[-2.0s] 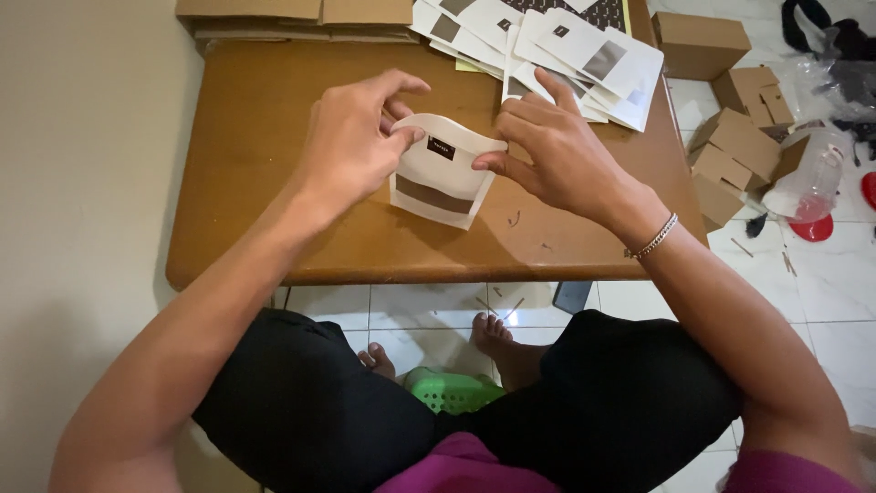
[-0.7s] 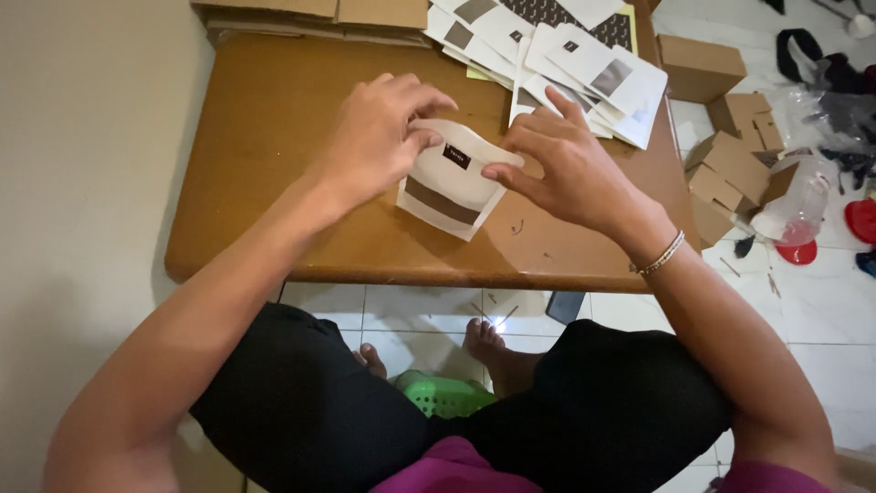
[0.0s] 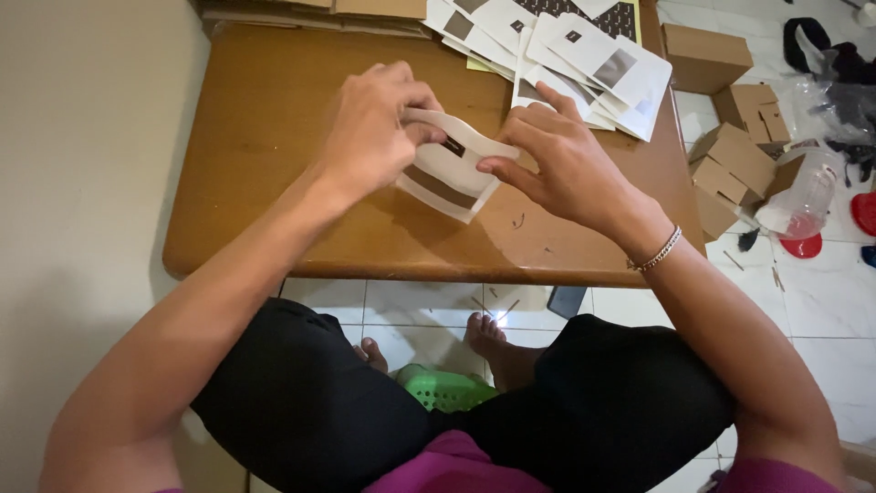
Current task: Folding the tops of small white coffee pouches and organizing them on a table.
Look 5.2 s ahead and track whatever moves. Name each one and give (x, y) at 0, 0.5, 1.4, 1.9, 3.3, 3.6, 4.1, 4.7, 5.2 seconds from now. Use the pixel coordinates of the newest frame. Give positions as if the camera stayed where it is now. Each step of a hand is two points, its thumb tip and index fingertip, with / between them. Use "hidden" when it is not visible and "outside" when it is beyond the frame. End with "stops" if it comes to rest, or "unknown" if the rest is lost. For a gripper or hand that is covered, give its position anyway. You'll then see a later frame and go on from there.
white coffee pouch with window and black label: (450, 168) (462, 161) (478, 156) (462, 183) (452, 156) (467, 114) (595, 101) stops
left hand: (444, 132)/(436, 123) (462, 136)/(470, 118) (476, 147)/(488, 120) (471, 172)/(491, 136) (435, 108)/(425, 108) (425, 72)/(417, 76) (416, 56)/(397, 21) (474, 110)/(478, 79) (467, 184)/(474, 168)
right hand: (481, 168)/(508, 156) (486, 160)/(503, 138) (492, 146)/(511, 141) (501, 127)/(517, 129) (488, 154)/(521, 145) (488, 151)/(493, 144) (608, 106)/(670, 81) (494, 150)/(503, 128) (499, 61)/(496, 45)

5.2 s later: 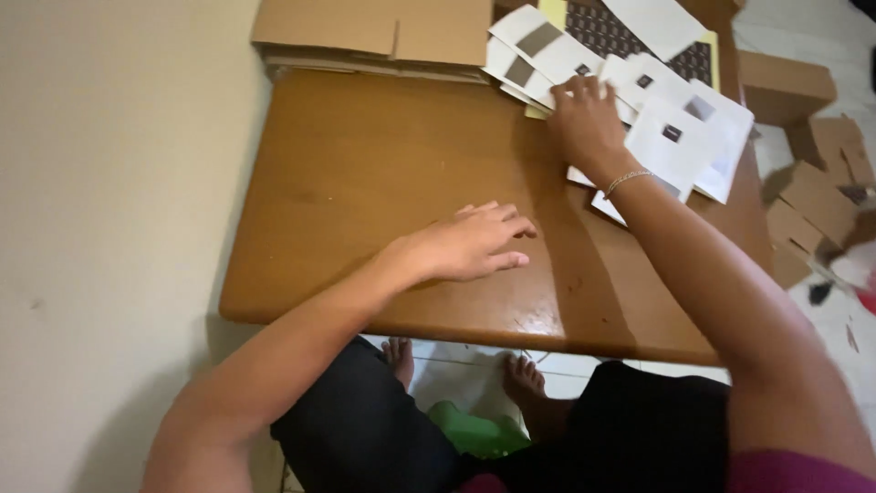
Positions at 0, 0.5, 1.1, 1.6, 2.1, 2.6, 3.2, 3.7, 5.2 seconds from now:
white coffee pouch with window and black label: (534, 82) (534, 82) (484, 173) (516, 199) (515, 178) (540, 171) (523, 197) (494, 279) (490, 281)
left hand: (527, 261)/(533, 237) (512, 247)/(517, 219) (372, 159)/(419, 174) (485, 184)/(479, 146) (488, 198)/(474, 173) (473, 197)/(457, 166) (488, 212)/(477, 195) (494, 212)/(478, 230) (481, 218)/(478, 221)
right hand: (562, 112)/(559, 94) (553, 100)/(559, 106) (568, 116)/(552, 123) (587, 177)/(572, 184) (566, 168)/(570, 165) (591, 154)/(589, 149) (576, 185)/(580, 186) (526, 234)/(533, 224) (523, 230)/(536, 229)

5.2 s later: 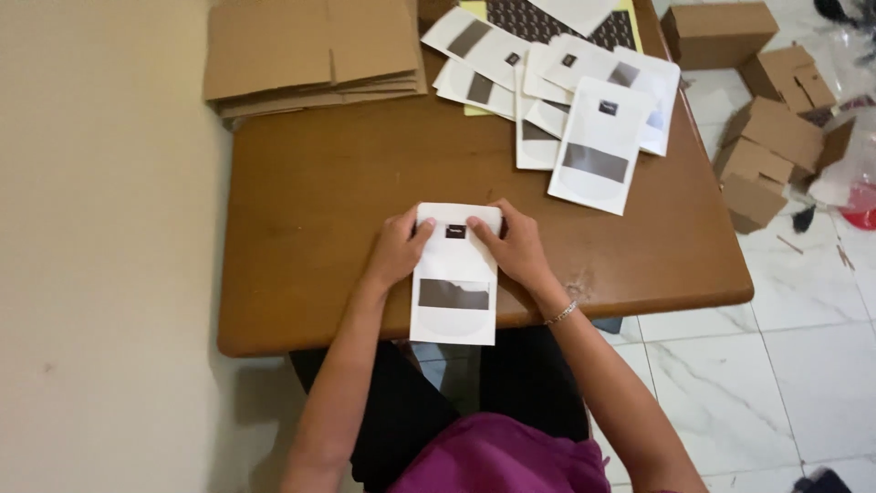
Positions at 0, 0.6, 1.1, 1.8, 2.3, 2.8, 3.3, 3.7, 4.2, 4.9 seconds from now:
white coffee pouch with window and black label: (456, 274) (456, 275) (458, 275) (438, 273) (396, 263) (391, 244) (357, 237) (323, 231) (339, 244) (314, 233)
left hand: (431, 218)/(432, 222) (433, 219)/(430, 228) (438, 222)/(434, 228) (402, 226)/(398, 241) (357, 213)/(362, 228) (341, 216)/(344, 226) (311, 216)/(325, 233) (275, 217)/(293, 225) (318, 236)/(313, 229) (308, 235)/(315, 233)
right hand: (471, 221)/(485, 218) (471, 219)/(484, 217) (478, 224)/(484, 222) (421, 219)/(425, 209) (399, 212)/(410, 209) (397, 195)/(406, 199) (320, 204)/(311, 169) (331, 198)/(342, 190) (327, 231)/(323, 213) (327, 233)/(311, 224)

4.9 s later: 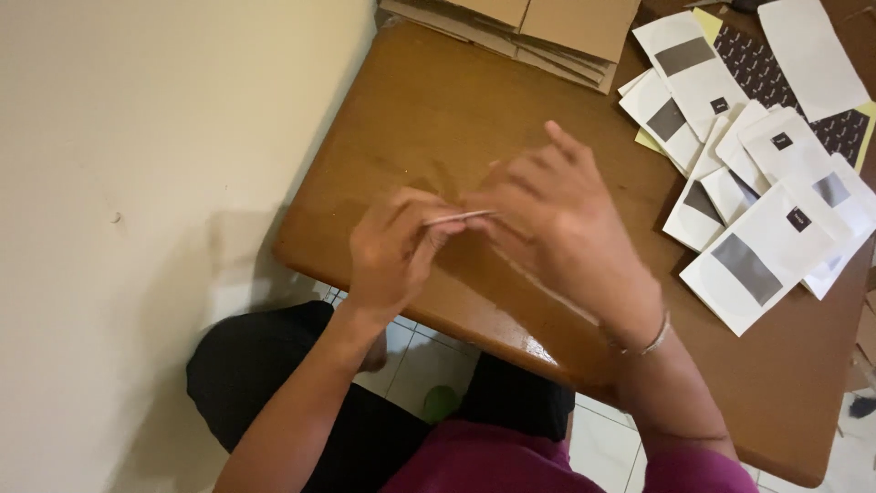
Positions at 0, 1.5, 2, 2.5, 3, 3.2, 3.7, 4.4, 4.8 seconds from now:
white coffee pouch with window and black label: (458, 218) (465, 210) (463, 202) (462, 223) (469, 211) (455, 222) (472, 211) (462, 209) (438, 219)
left hand: (454, 219)/(459, 218) (430, 205)/(435, 198) (421, 190)/(424, 188) (443, 217)/(450, 206) (464, 227)/(463, 215) (454, 223)/(462, 216) (440, 215)/(436, 213) (420, 203)/(432, 193) (406, 191)/(409, 182)
right hand: (469, 224)/(462, 207) (486, 198)/(494, 175) (494, 183)/(520, 172) (472, 217)/(473, 210) (499, 203)/(502, 179) (472, 226)/(481, 209) (503, 198)/(519, 178) (483, 202)/(499, 184) (466, 252)/(455, 228)

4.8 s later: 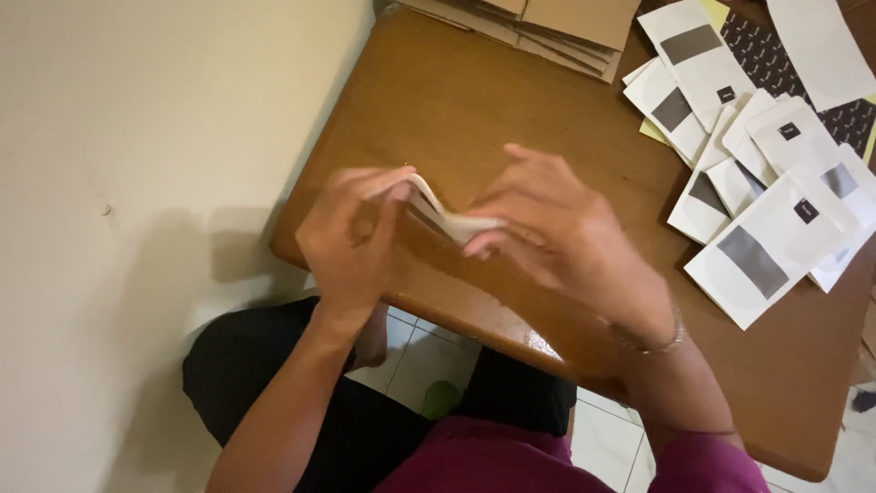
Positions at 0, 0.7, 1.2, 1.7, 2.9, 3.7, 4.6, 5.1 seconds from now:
white coffee pouch with window and black label: (438, 212) (431, 222) (465, 228) (471, 211) (460, 222) (457, 234) (474, 162) (506, 143)
left hand: (406, 183)/(408, 174) (396, 180)/(405, 174) (454, 220)/(447, 219) (429, 199)/(436, 188) (449, 217)/(455, 214) (431, 219)/(438, 214) (416, 192)/(403, 177) (398, 190)/(354, 121)
right hand: (467, 246)/(456, 221) (452, 279)/(459, 260) (476, 217)/(499, 203) (500, 186)/(529, 162) (468, 218)/(480, 207) (472, 215)/(475, 212) (582, 102)/(647, 31) (618, 90)/(608, 90)

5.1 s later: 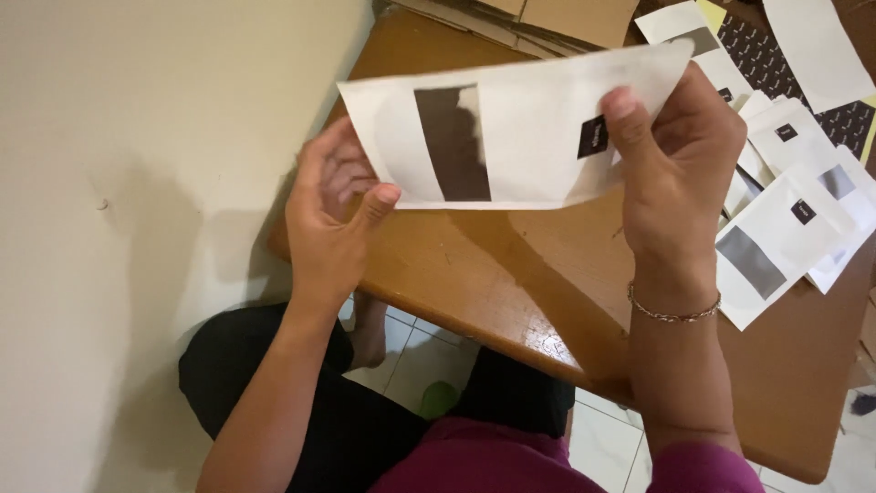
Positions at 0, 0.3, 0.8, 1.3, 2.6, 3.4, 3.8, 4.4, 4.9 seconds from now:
white coffee pouch with window and black label: (504, 140) (471, 132) (460, 197) (460, 99) (454, 195) (445, 219) (446, 204) (451, 196) (447, 212)
left hand: (396, 185)/(353, 117) (372, 166)/(358, 153) (428, 199)/(420, 167) (382, 169)/(350, 132) (419, 188)/(397, 160) (439, 207)/(440, 208) (410, 193)/(416, 196) (428, 198)/(415, 205) (453, 227)/(446, 201)
right hand: (615, 87)/(606, 88) (564, 102)/(639, 25) (482, 186)/(490, 178) (562, 103)/(575, 85) (489, 178)/(499, 160) (453, 214)/(458, 200) (475, 178)/(505, 167) (471, 194)/(476, 181) (461, 218)/(467, 198)

